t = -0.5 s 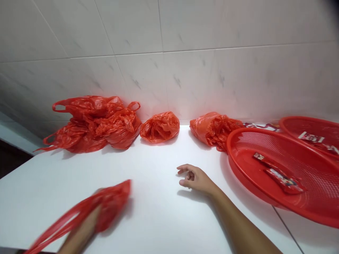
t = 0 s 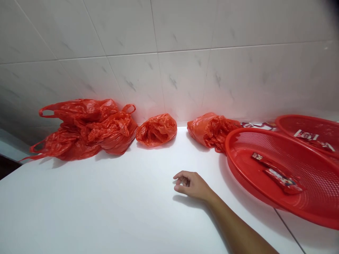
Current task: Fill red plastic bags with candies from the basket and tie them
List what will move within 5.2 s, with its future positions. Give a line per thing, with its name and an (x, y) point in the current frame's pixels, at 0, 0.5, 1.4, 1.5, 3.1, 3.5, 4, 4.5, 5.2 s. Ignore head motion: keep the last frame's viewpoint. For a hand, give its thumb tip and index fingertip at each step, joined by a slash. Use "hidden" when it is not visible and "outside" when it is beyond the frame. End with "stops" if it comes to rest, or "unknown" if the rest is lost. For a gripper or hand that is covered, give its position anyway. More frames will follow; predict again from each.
red plastic bag: hidden hidden hidden hidden (178, 159) (181, 169) (177, 171) (177, 180) (174, 183)
right hand: (175, 189)/(173, 181) (175, 185)/(174, 180) (179, 177)/(177, 173) (179, 178)/(177, 172) unknown

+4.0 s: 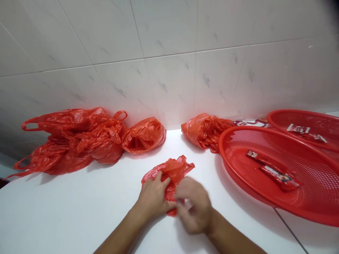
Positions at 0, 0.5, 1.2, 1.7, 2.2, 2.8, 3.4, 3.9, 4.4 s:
red plastic bag: (171, 178) (173, 187) (170, 191) (170, 194) (171, 195) (177, 187) (180, 184) stops
bunch of wrapped candies: (275, 173) (275, 173) (275, 173) (275, 173) (275, 173) (275, 173) (272, 166) (273, 156) (247, 151)
left hand: (171, 198)/(171, 189) (158, 202)/(164, 193) (168, 201)/(173, 184) (155, 214)/(169, 179) (157, 217)/(172, 181) (165, 204)/(170, 172) (163, 200)/(169, 171) (164, 200)/(169, 170) (165, 203)/(169, 172)
right hand: (178, 198)/(173, 199) (184, 184)/(188, 184) (181, 194)/(175, 184) (178, 186)/(181, 189) (177, 199)/(167, 179) (187, 206)/(184, 166) (274, 169)/(260, 146) (268, 150)/(265, 144) (242, 155)/(240, 149)

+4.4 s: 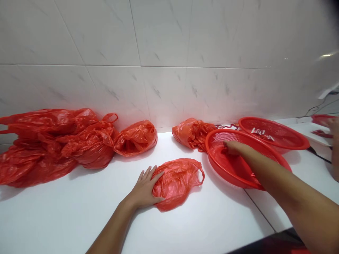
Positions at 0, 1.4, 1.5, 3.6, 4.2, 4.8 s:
bunch of wrapped candies: (227, 150) (228, 165) (226, 163) (181, 177) (177, 182) (175, 180)
left hand: (162, 200)/(164, 172) (162, 199)/(164, 172) (163, 200)/(164, 172) (164, 200)/(164, 172) (163, 188)/(165, 168) (162, 189)/(167, 169)
right hand: (223, 153)/(222, 148) (232, 171)/(225, 167) (233, 168)/(226, 165) (188, 166)/(186, 167) (186, 179)/(184, 175) (182, 167)/(183, 167)

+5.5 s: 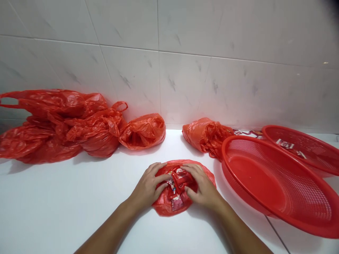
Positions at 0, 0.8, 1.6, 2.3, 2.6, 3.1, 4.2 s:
red plastic bag: (177, 188) (170, 182) (165, 182) (182, 201) (177, 202) (176, 187) (177, 190)
bunch of wrapped candies: (178, 188) (172, 180) (166, 176) hidden hidden hidden hidden
left hand: (165, 182)/(172, 174) (152, 167)/(151, 164) (124, 156)/(128, 156) (177, 206)/(162, 161) (169, 187)/(169, 163) (177, 222)/(202, 195) (178, 189)/(178, 195)
right hand: (189, 186)/(182, 168) (203, 164)/(203, 157) (219, 166)/(206, 173) (197, 173)/(191, 157) (174, 211)/(172, 174) (164, 230)/(158, 201) (179, 182)/(179, 205)

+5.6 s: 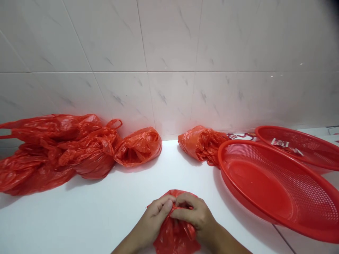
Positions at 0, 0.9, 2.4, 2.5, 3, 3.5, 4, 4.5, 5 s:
red plastic bag: (176, 224) (169, 193) (172, 201) (172, 199) (174, 201) (173, 203) (174, 201) (173, 203) (177, 208)
left hand: (174, 199)/(181, 207) (148, 179)/(145, 171) (155, 183)/(154, 200) (155, 185)/(158, 198) (178, 215)/(175, 184) (173, 208)/(177, 200) (165, 204)/(167, 203) (146, 186)/(157, 176) (180, 230)/(183, 189)
right hand: (174, 216)/(167, 219) (201, 179)/(192, 190) (194, 175)/(197, 192) (193, 178)/(191, 187) (181, 209)/(172, 181) (183, 203)/(175, 200) (179, 208)/(175, 184) (187, 192)/(182, 191) (184, 212)/(176, 207)

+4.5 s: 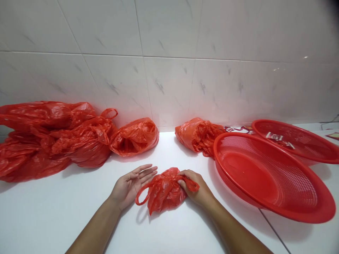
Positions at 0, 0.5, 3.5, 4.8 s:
left hand: (141, 175)/(152, 166) (172, 214)/(177, 178) (97, 179)/(95, 173) (178, 204)/(186, 202)
right hand: (180, 181)/(176, 179) (177, 198)/(169, 194) (179, 178)/(179, 183) (188, 162)/(188, 157)

